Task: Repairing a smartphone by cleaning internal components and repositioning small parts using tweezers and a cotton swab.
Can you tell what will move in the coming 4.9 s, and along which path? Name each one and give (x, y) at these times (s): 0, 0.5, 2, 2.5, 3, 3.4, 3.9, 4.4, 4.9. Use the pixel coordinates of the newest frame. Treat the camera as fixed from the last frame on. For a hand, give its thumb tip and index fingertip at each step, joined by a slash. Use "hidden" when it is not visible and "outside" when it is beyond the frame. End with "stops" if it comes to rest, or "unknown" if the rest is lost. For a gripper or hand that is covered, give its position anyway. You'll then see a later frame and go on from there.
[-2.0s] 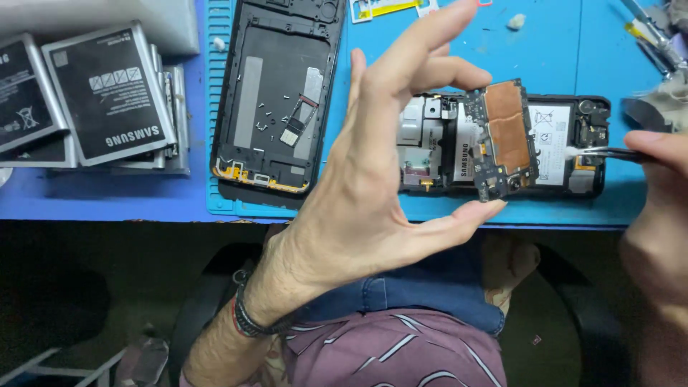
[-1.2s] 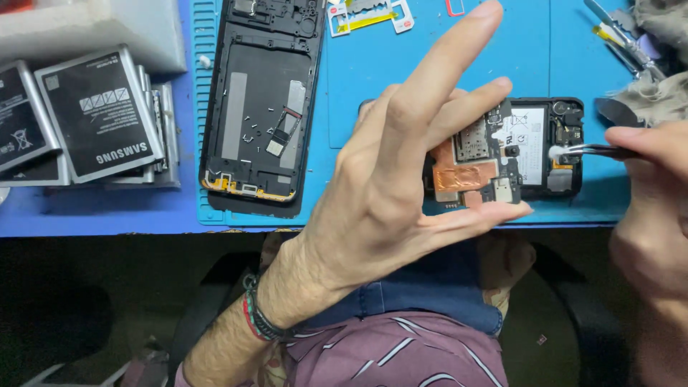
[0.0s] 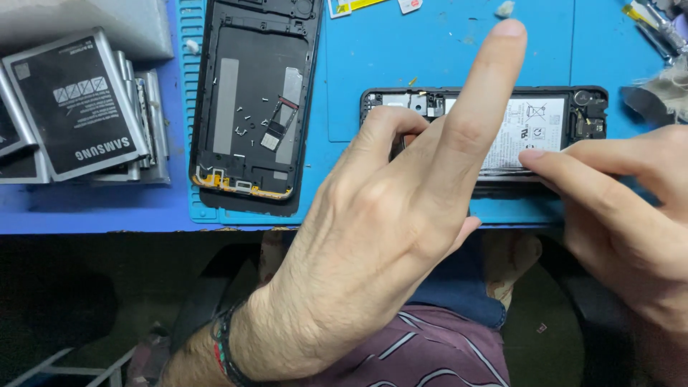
phone motherboard with copper foil: hidden hidden hidden hidden hidden (455, 198) (238, 166) (461, 121) (433, 130)
black curved tweezers: (525, 172) (535, 167) (529, 167) (524, 170) (530, 169) (613, 135) (613, 58) hidden hidden
small white cotton wad: hidden hidden hidden hidden hidden (545, 133) (556, 36) hidden hidden
left hand: (446, 185)/(504, 65) (423, 166)/(507, 64) (432, 172)/(502, 67) (447, 184)/(501, 70) (454, 194)/(501, 67) (463, 217)/(479, 72) (172, 335)/(136, 39) (472, 253)/(379, 43) (417, 188)/(444, 33)
right hand: (584, 164)/(530, 150) (587, 166)/(544, 149) (586, 164)/(535, 148) (581, 163)/(529, 152) (579, 159)/(536, 148) (642, 138)/(616, 117) (638, 70)/(656, 4) (459, 216)/outside (433, 213)/(507, 14)

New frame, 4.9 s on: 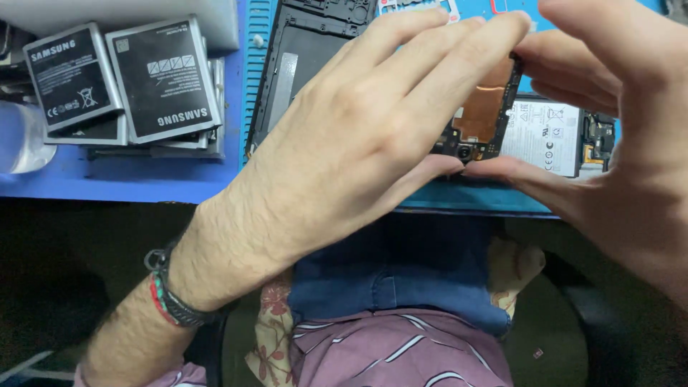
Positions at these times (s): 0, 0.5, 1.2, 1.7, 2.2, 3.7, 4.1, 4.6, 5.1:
phone motherboard with copper foil: (482, 108) (397, 128) (403, 128) (431, 127) (445, 125) (448, 130) (444, 126) (437, 126) (437, 118)
left hand: (455, 167)/(509, 21) (376, 184)/(431, 22) (368, 161)/(437, 20) (413, 179)/(473, 7) (423, 195)/(492, 10) (416, 109)/(507, 47) (413, 180)/(470, 70) (437, 175)/(452, 99) (446, 148)/(443, 109)
right hand: (471, 187)/(558, 10) (479, 83)/(480, 69) (463, 78)/(494, 102) (484, 68)/(475, 61) (475, 66)/(471, 69) (467, 74)/(476, 85) (477, 67)/(471, 66) (471, 72)/(466, 74) (469, 166)/(448, 122)

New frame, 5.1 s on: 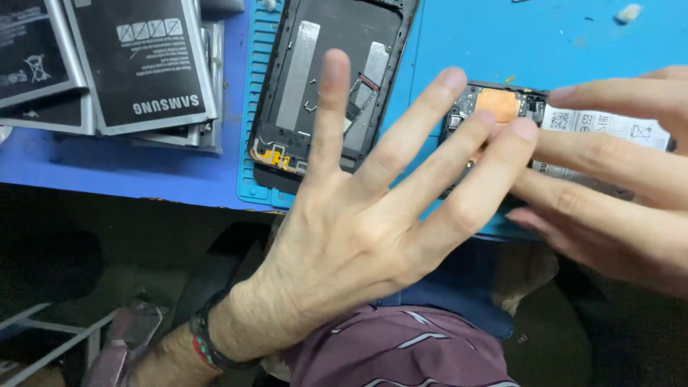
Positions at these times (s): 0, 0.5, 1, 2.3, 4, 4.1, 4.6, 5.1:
left hand: (505, 179)/(516, 131) (487, 231)/(439, 139) (474, 224)/(440, 128) (550, 202)/(509, 116) (576, 211)/(514, 122) (576, 214)/(517, 124) (590, 217)/(531, 128) (609, 211)/(545, 126)
right hand: (518, 190)/(498, 131) (533, 207)/(489, 154) (522, 200)/(486, 159) (626, 110)/(595, 86) unknown

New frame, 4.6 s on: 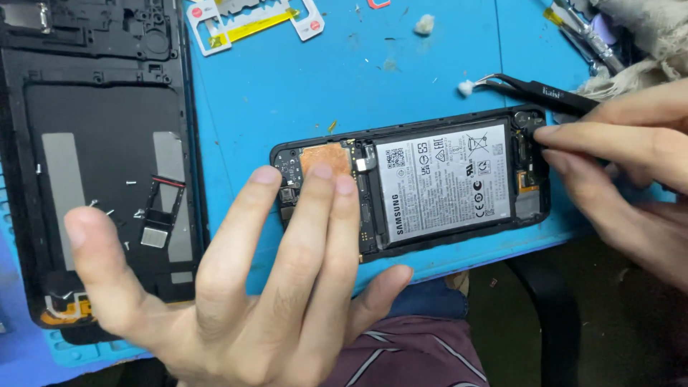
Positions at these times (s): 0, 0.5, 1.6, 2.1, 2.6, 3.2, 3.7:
thin black antenna cable: hidden hidden (427, 105) (425, 103) (425, 103) (420, 117) (430, 127)
left hand: (439, 266)/(361, 175) (453, 255)/(375, 168) (438, 251)/(366, 165) (419, 259)/(353, 169) (415, 259)/(352, 171) (406, 271)/(345, 178) (399, 275)/(347, 176)
right hand: (562, 159)/(544, 127) (572, 159)/(548, 123) (572, 194)/(532, 136) (589, 165)/(557, 124) (577, 158)/(534, 119) (578, 172)/(528, 112) (559, 122)/(516, 112)

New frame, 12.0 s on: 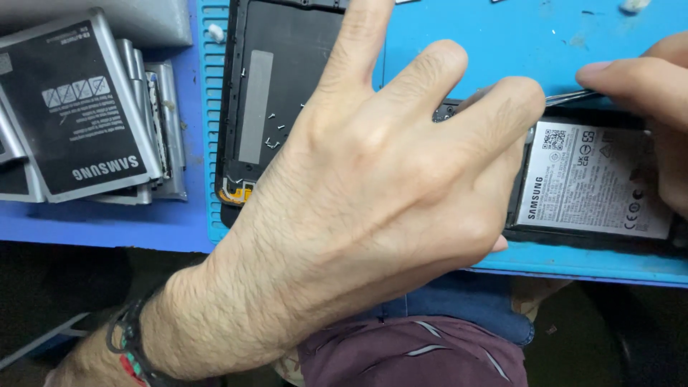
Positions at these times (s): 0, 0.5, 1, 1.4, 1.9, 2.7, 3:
left hand: (513, 204)/(476, 127) (502, 212)/(452, 141) (498, 232)/(507, 112) (555, 282)/(518, 139) (578, 291)/(506, 141) (563, 281)/(499, 142) (571, 277)/(500, 141)

